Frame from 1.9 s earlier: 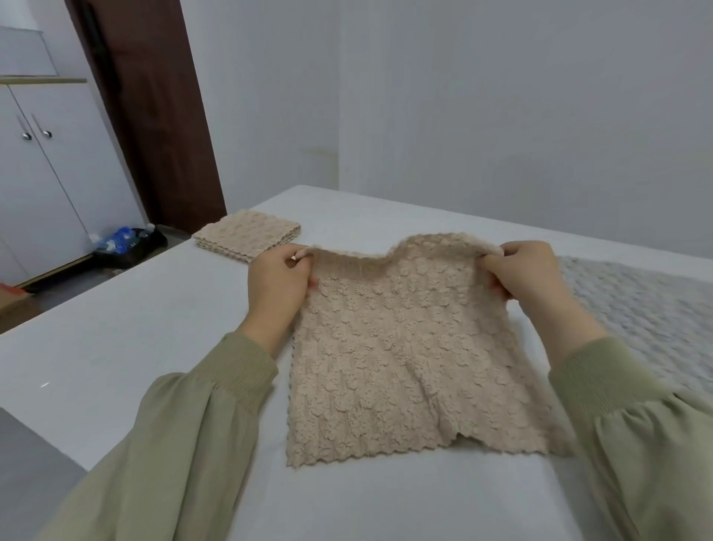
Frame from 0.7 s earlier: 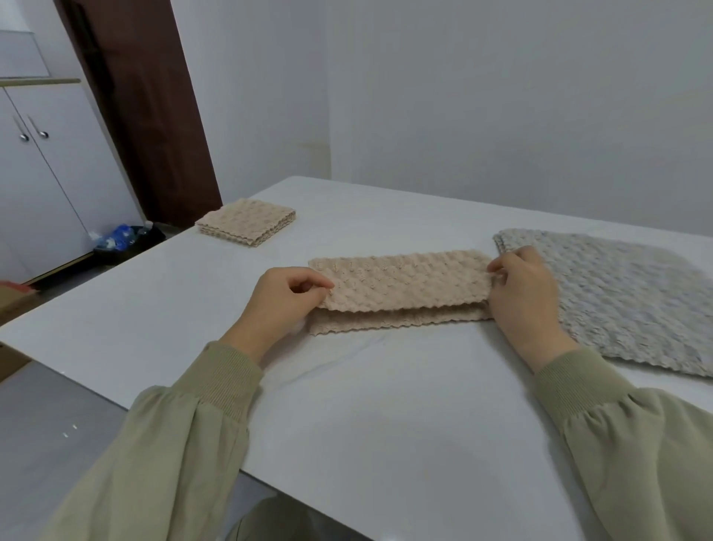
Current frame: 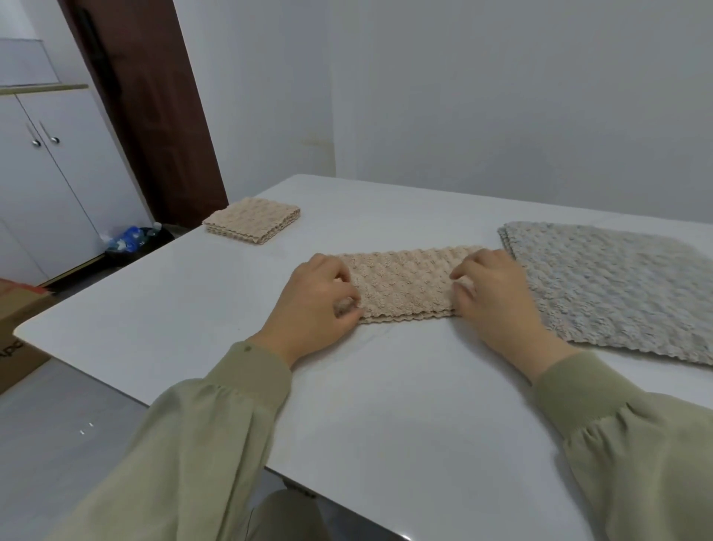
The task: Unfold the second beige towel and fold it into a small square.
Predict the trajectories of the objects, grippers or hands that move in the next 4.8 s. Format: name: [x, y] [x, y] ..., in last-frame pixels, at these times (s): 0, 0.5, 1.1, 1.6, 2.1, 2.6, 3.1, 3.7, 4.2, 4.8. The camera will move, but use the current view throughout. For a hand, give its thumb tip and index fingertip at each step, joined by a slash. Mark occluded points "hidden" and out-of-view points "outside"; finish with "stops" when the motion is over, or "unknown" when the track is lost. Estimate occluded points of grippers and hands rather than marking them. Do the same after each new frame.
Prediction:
left hand: [359, 307]/[353, 304] [375, 310]/[370, 315] [355, 288]/[339, 310] [406, 276]/[387, 258] [403, 280]/[387, 251] [400, 286]/[383, 256] [399, 287]/[381, 258] [364, 263]/[358, 247] [397, 276]/[387, 253] [360, 266]/[344, 250]
right hand: [460, 287]/[457, 283] [434, 304]/[432, 308] [472, 303]/[465, 300] [486, 311]/[484, 310] [470, 296]/[469, 300] [484, 281]/[489, 284] [466, 250]/[459, 236] [421, 263]/[419, 244] [415, 275]/[415, 255] [441, 269]/[450, 261]

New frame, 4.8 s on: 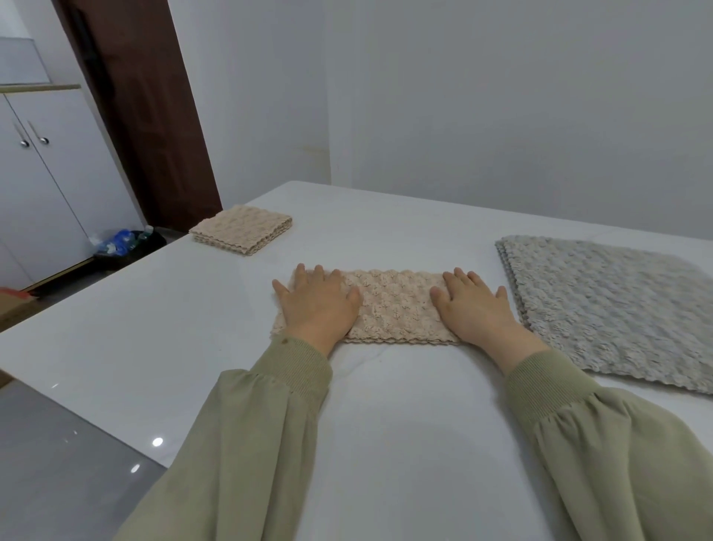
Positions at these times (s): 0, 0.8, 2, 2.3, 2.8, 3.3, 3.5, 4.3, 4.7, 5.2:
beige textured towel: [391, 306] [402, 305] [412, 303] [389, 285] [405, 301] [406, 345] [406, 346] [405, 346] [408, 342] [405, 336]
left hand: [352, 281]/[335, 263] [413, 310]/[398, 275] [400, 277]/[394, 277] [370, 255]/[349, 275] [392, 290]/[380, 300] [361, 290]/[350, 300] [364, 283]/[352, 257] [352, 261]/[337, 266] [377, 284]/[386, 281] [480, 451]/[459, 420]
right hand: [437, 286]/[445, 276] [460, 284]/[469, 283] [424, 238]/[412, 228] [438, 293]/[449, 296] [449, 259]/[444, 261] [444, 274]/[451, 250] [436, 279]/[440, 255] [431, 263]/[437, 261] [449, 281]/[440, 276] [461, 362]/[477, 379]

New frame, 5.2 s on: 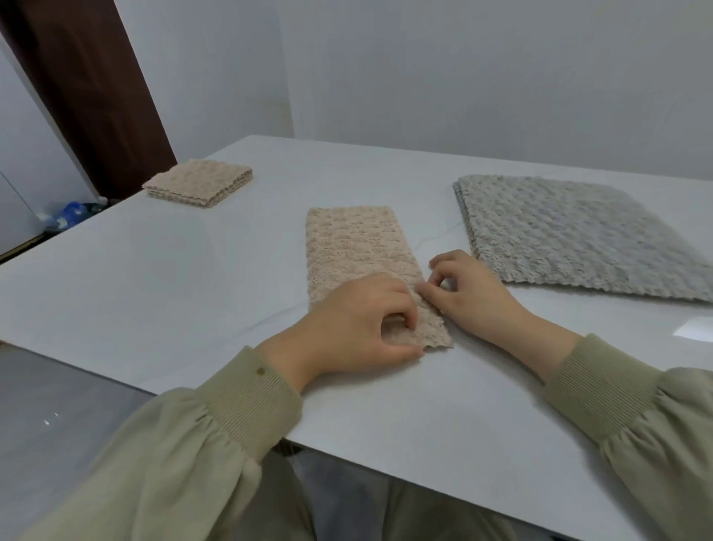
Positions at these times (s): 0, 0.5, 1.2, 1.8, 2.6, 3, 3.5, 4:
beige textured towel: [362, 263] [364, 266] [368, 270] [379, 278] [377, 280] [374, 284] [379, 290] [373, 278]
left hand: [427, 348]/[411, 330] [429, 343]/[413, 337] [437, 338]/[432, 342] [377, 282]/[370, 256] [365, 252]/[358, 237] [306, 214]/[297, 218] [321, 210]/[316, 213] [317, 192]/[317, 176]
right hand: [416, 286]/[430, 299] [416, 281]/[432, 294] [416, 289]/[432, 298] [429, 283]/[443, 295] [390, 276]/[382, 246] [394, 210]/[392, 216] [376, 220]/[392, 211] [368, 188]/[381, 185]

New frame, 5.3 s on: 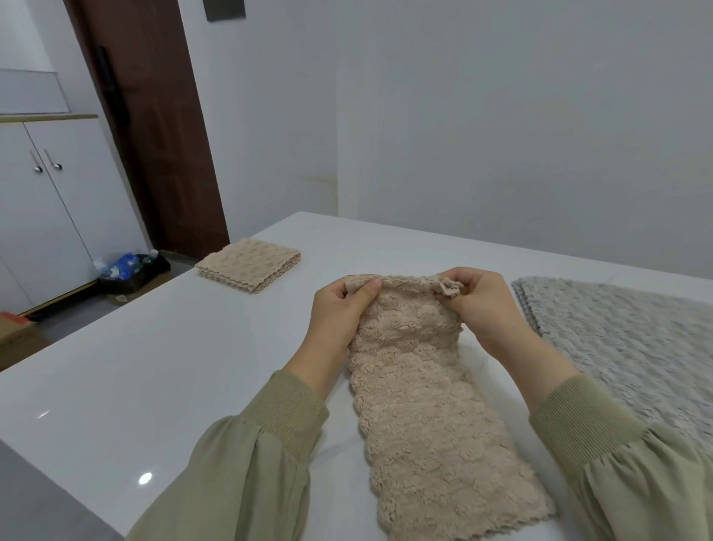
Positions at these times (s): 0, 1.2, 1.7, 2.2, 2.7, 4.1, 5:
beige textured towel: [421, 396] [421, 397] [422, 393] [427, 387] [405, 321] [409, 354] [389, 335]
left hand: [381, 281]/[379, 289] [376, 282]/[377, 274] [387, 286]/[387, 280] [374, 284]/[372, 292] [364, 274]/[380, 266] [374, 373]/[379, 368] [363, 312]/[364, 299]
right hand: [431, 294]/[427, 286] [437, 279]/[444, 281] [433, 265]/[431, 254] [440, 278]/[444, 289] [450, 266]/[430, 265] [436, 307]/[428, 282] [384, 335]/[394, 302]

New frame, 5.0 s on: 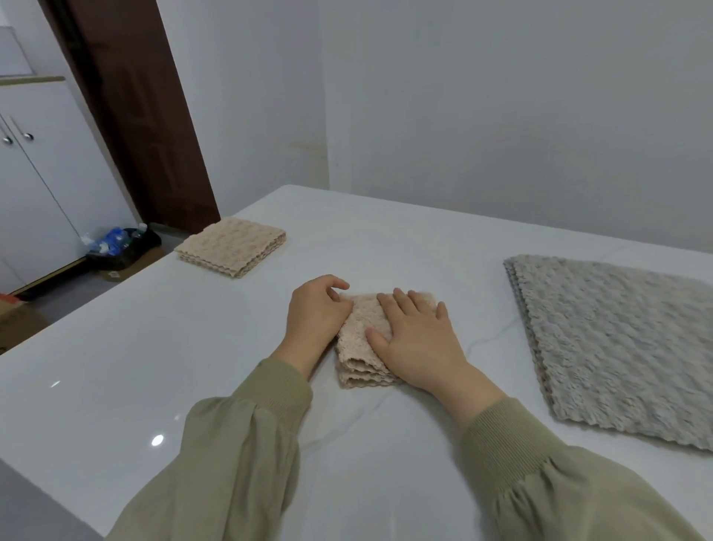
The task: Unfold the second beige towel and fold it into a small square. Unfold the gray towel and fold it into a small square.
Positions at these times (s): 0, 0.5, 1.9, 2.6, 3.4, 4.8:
beige textured towel: [373, 326] [385, 336] [399, 234] [400, 218] [403, 227] [403, 227]
gray textured towel: [624, 335] [624, 335] [624, 335] [624, 335] [653, 340] [524, 329]
left hand: [348, 298]/[350, 285] [373, 331]/[377, 305] [355, 246]/[366, 242] [376, 251]/[373, 232] [416, 342]/[409, 308] [359, 324]/[359, 303]
right hand: [369, 324]/[380, 288] [399, 323]/[401, 299] [417, 259]/[417, 252] [416, 254]/[424, 242] [533, 319]/[534, 302] [431, 320]/[435, 330]

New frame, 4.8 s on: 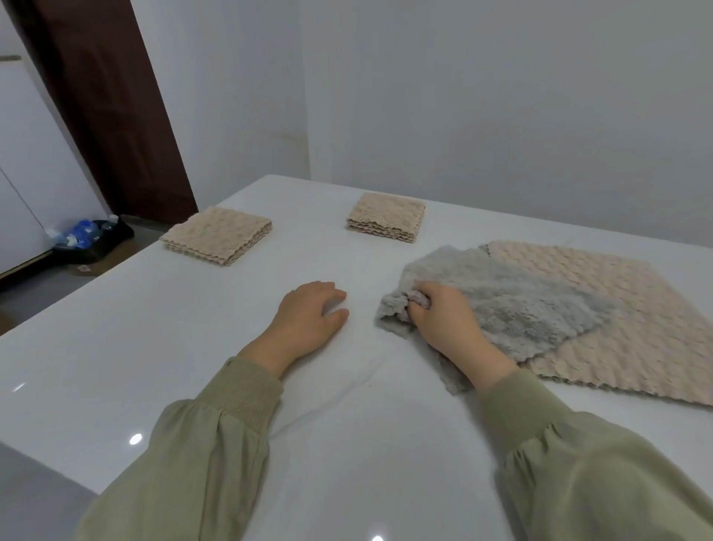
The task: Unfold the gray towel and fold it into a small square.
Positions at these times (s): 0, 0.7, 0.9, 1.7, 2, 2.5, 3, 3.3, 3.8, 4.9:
gray textured towel: [496, 307] [427, 300] [408, 306] [393, 293] [395, 293] [402, 308] [393, 312] [390, 317] [383, 339] [371, 338]
left hand: [346, 305]/[345, 287] [349, 287]/[351, 272] [354, 300]/[356, 288] [365, 329]/[364, 292] [370, 334]/[364, 301] [383, 372]/[384, 314] [286, 310]/[312, 310] [323, 311]/[331, 308] [354, 325]/[341, 335] [285, 269]/[290, 274]
right hand: [413, 299]/[416, 309] [379, 328]/[391, 293] [386, 308]/[385, 288] [385, 355]/[394, 316] [425, 344]/[425, 349] [404, 314]/[415, 287] [405, 314]/[415, 285] [402, 324]/[409, 288] [411, 348]/[394, 311] [416, 267]/[421, 256]

